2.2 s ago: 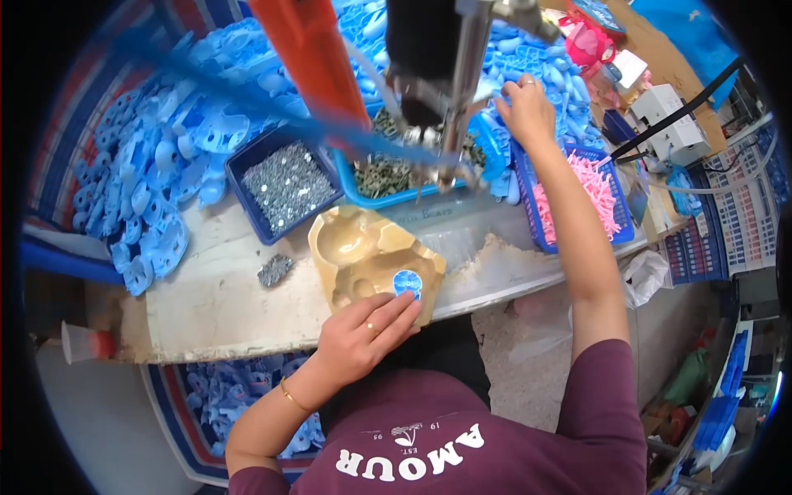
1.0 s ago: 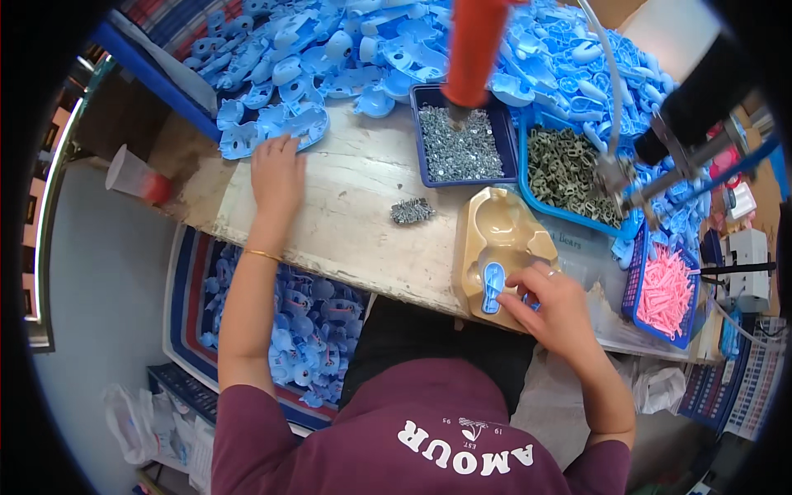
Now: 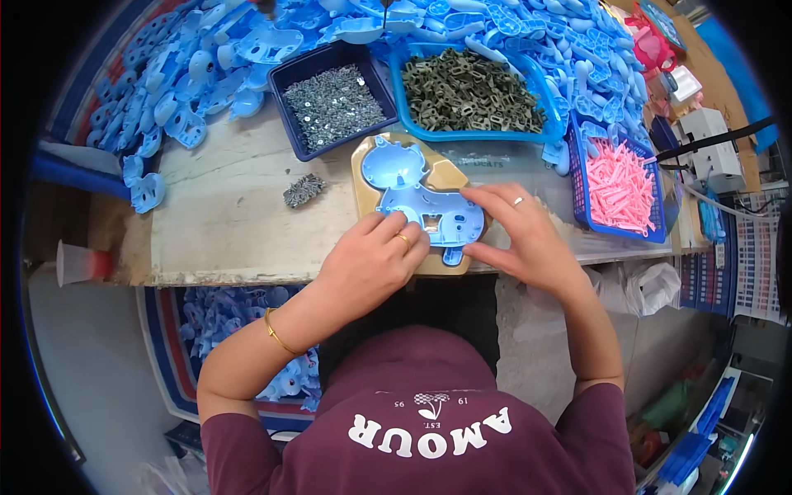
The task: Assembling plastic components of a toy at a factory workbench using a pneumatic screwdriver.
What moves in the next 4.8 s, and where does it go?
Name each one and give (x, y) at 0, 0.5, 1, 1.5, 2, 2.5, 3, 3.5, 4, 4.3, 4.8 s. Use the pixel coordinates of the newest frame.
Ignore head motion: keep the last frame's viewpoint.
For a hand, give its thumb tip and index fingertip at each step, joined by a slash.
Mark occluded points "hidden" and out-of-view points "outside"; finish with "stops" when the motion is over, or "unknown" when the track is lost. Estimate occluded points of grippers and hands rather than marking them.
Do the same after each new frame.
blue animal-shaped body shell: (418, 204) (434, 205) (433, 202) (430, 205) (434, 204) (419, 205) stops
small olive plastic clip: hidden hidden hidden hidden (513, 93) (462, 218) (441, 196) (437, 198) (429, 198) (427, 217) (409, 208)
pink plastic lever: hidden hidden hidden hidden hidden hidden hidden (548, 179) (451, 201) (443, 224) (435, 219)
left hand: (407, 260)/(418, 240) (433, 245)/(440, 191) (432, 246)/(439, 196) (433, 248)/(437, 197) (432, 248)/(438, 193) (440, 222)/(445, 211) (416, 188)/(427, 177) (420, 183)/(426, 183) (420, 188)/(427, 194) (425, 203)/(432, 209) (409, 193)/(420, 190)
right hand: (472, 248)/(468, 194) (469, 244)/(462, 193) (497, 160)/(496, 138) (478, 89)/(496, 85) (507, 96)/(511, 103) (529, 202)/(523, 192) (603, 163)/(605, 161) (547, 175)/(552, 150) (464, 203)/(468, 195) (458, 234)/(441, 210) (433, 224)/(432, 211)

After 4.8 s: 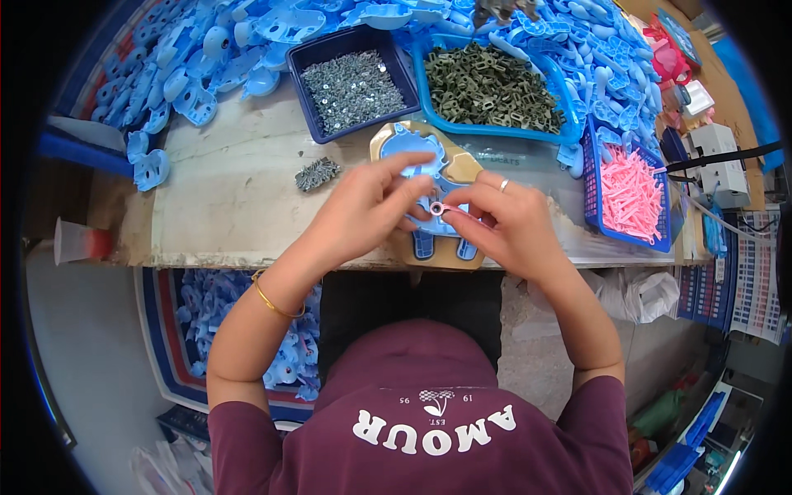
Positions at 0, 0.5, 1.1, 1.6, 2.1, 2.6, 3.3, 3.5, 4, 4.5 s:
small olive plastic clip: (434, 198) (420, 201) hidden hidden hidden hidden (411, 195) (411, 195) (411, 195) hidden
pink plastic lever: (455, 212) (431, 212) (428, 205) (428, 207) (446, 208) (454, 208) stops
orange electric screwdriver: (332, 29) (332, 29) (332, 29) (332, 29) (332, 29) (332, 29) (443, 3) outside (489, 25) (515, 53)
left hand: (429, 184)/(439, 181) (387, 178)/(391, 168) (409, 237)/(416, 206) (412, 244)/(420, 213) (415, 244)/(422, 215) (412, 237)/(420, 210) (362, 110)/(355, 109) (355, 101)/(355, 101) (411, 171)/(409, 157) (437, 203)/(433, 182)
right hand: (451, 217)/(451, 203) (432, 216)/(440, 209) (435, 209)/(438, 203) (436, 213)/(435, 205) (469, 217)/(476, 210) (387, 94)/(400, 41) (366, 9)/outside (422, 59)/outside (405, 51)/(390, 28) (433, 80)/(406, 50)

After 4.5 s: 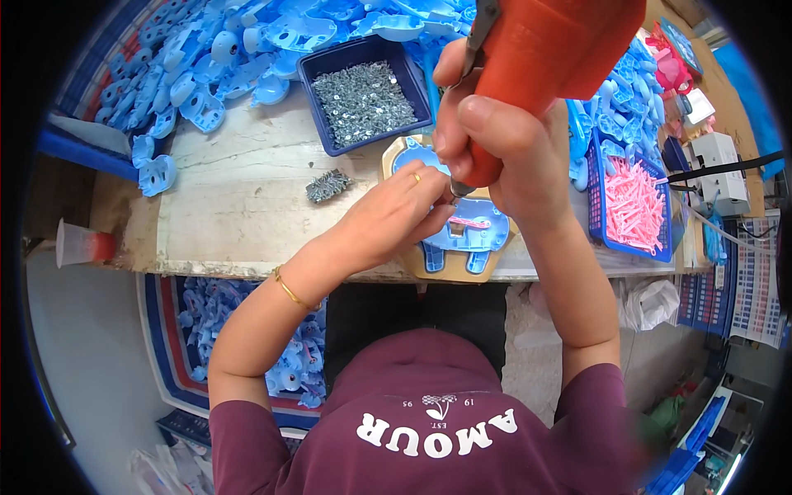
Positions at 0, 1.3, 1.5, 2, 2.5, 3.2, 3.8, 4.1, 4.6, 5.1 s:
blue animal-shaped body shell: (460, 215) (460, 215) (460, 215) (460, 215) (460, 215) (460, 215) (460, 215) (457, 208) (226, 342) hidden
orange electric screwdriver: (532, 74) (560, 123) (558, 121) (294, 11) stops
black and silver pneumatic screwdriver: (531, 53) (531, 53) (531, 53) (531, 53) (548, 71) (580, 112) (515, 111) (575, 49) outside outside
left hand: (448, 216)/(445, 197) (460, 249)/(461, 225) (462, 250)/(461, 225) (427, 259)/(438, 234) (440, 248)/(438, 208) (455, 232)/(448, 207) (431, 250)/(421, 202) (435, 257)/(435, 235) (216, 370)/(201, 331) (420, 277)/(448, 236)
right hand: (459, 104)/(429, 69) (501, 151)/(497, 134) (507, 149)/(499, 129) unknown

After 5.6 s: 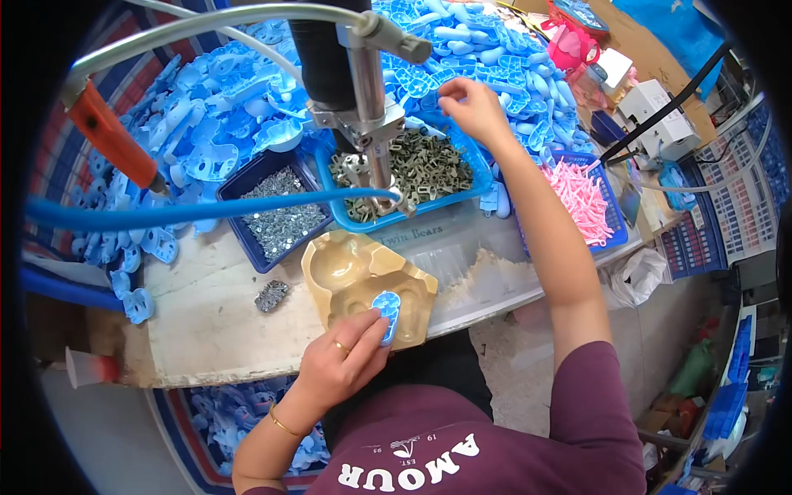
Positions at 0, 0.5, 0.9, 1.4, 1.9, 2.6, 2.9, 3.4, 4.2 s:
blue toy leg piece: (386, 314) (384, 315) (386, 319) (395, 314) (400, 311) (404, 308) (403, 309) (404, 305) (409, 327)
left hand: (378, 343)/(385, 318) (382, 346)/(395, 327) (381, 350)/(397, 330) (393, 347)/(406, 326) (395, 345)/(411, 324) (398, 340)/(413, 320) (397, 342)/(414, 321) (405, 342)/(416, 317) (372, 376)/(382, 364)
right hand: (428, 107)/(430, 104) (404, 132)/(406, 121) (496, 110)/(494, 91) (499, 125)/(485, 104) (498, 97)/(526, 113) (469, 99)/(462, 88) (464, 78)/(463, 62) (461, 76)/(464, 66) (366, 324)/(344, 296)

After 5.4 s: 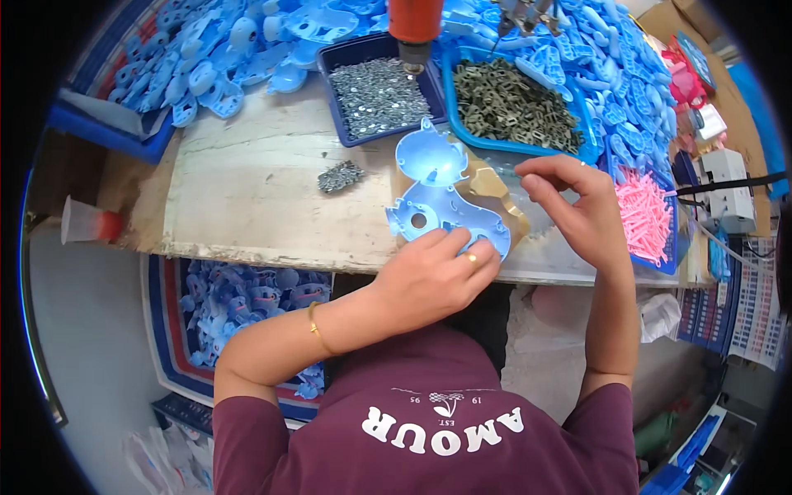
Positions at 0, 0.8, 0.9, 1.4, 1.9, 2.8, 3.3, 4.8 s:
blue animal-shaped body shell: (442, 204) (468, 208) (468, 208) (472, 211) (466, 210) (460, 209) stops
small olive plastic clip: hidden hidden hidden hidden hidden (467, 208) (457, 203) (435, 215)
pink plastic lever: hidden hidden hidden hidden hidden hidden (618, 166) (447, 224)
left hand: (464, 281)/(491, 255) (461, 259)/(477, 190) (462, 256)/(477, 190) (465, 250)/(478, 197) (462, 251)/(476, 200) (475, 207)/(478, 205) (462, 193)/(464, 195) (415, 182)/(416, 176)
right hand: (526, 183)/(519, 171) (503, 259)/(498, 196) (503, 258)/(501, 197) (497, 249)/(496, 203) (530, 109)/(528, 100) (631, 192)/(629, 181) (617, 183)/(614, 178) (449, 228)/(455, 221)

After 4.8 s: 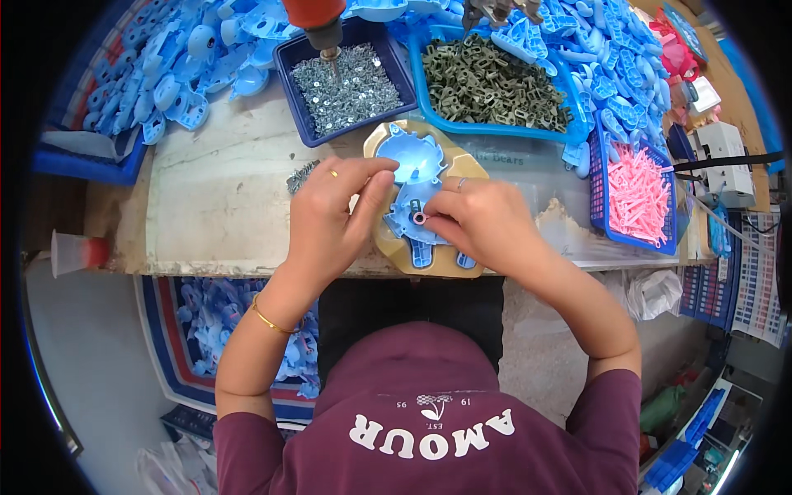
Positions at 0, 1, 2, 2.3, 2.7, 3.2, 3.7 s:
orange electric screwdriver: (316, 15) (316, 15) outside outside outside (528, 23) (545, 43)
small olive plastic clip: (416, 208) hidden hidden (436, 205) (436, 205) hidden hidden
pink plastic lever: (427, 219) (446, 214) (452, 214) stops
left hand: (386, 178)/(387, 171) (412, 253)/(416, 220) (370, 113)/(350, 97) (369, 104)/(366, 102) (388, 99)/(379, 95) (438, 196)/(424, 182) (446, 206)/(433, 192)
right hand: (430, 223)/(436, 215) (471, 222)/(476, 214) (263, 17)/outside (379, 12)/outside (426, 29)/outside (399, 101)/(390, 56) (433, 109)/(409, 51)

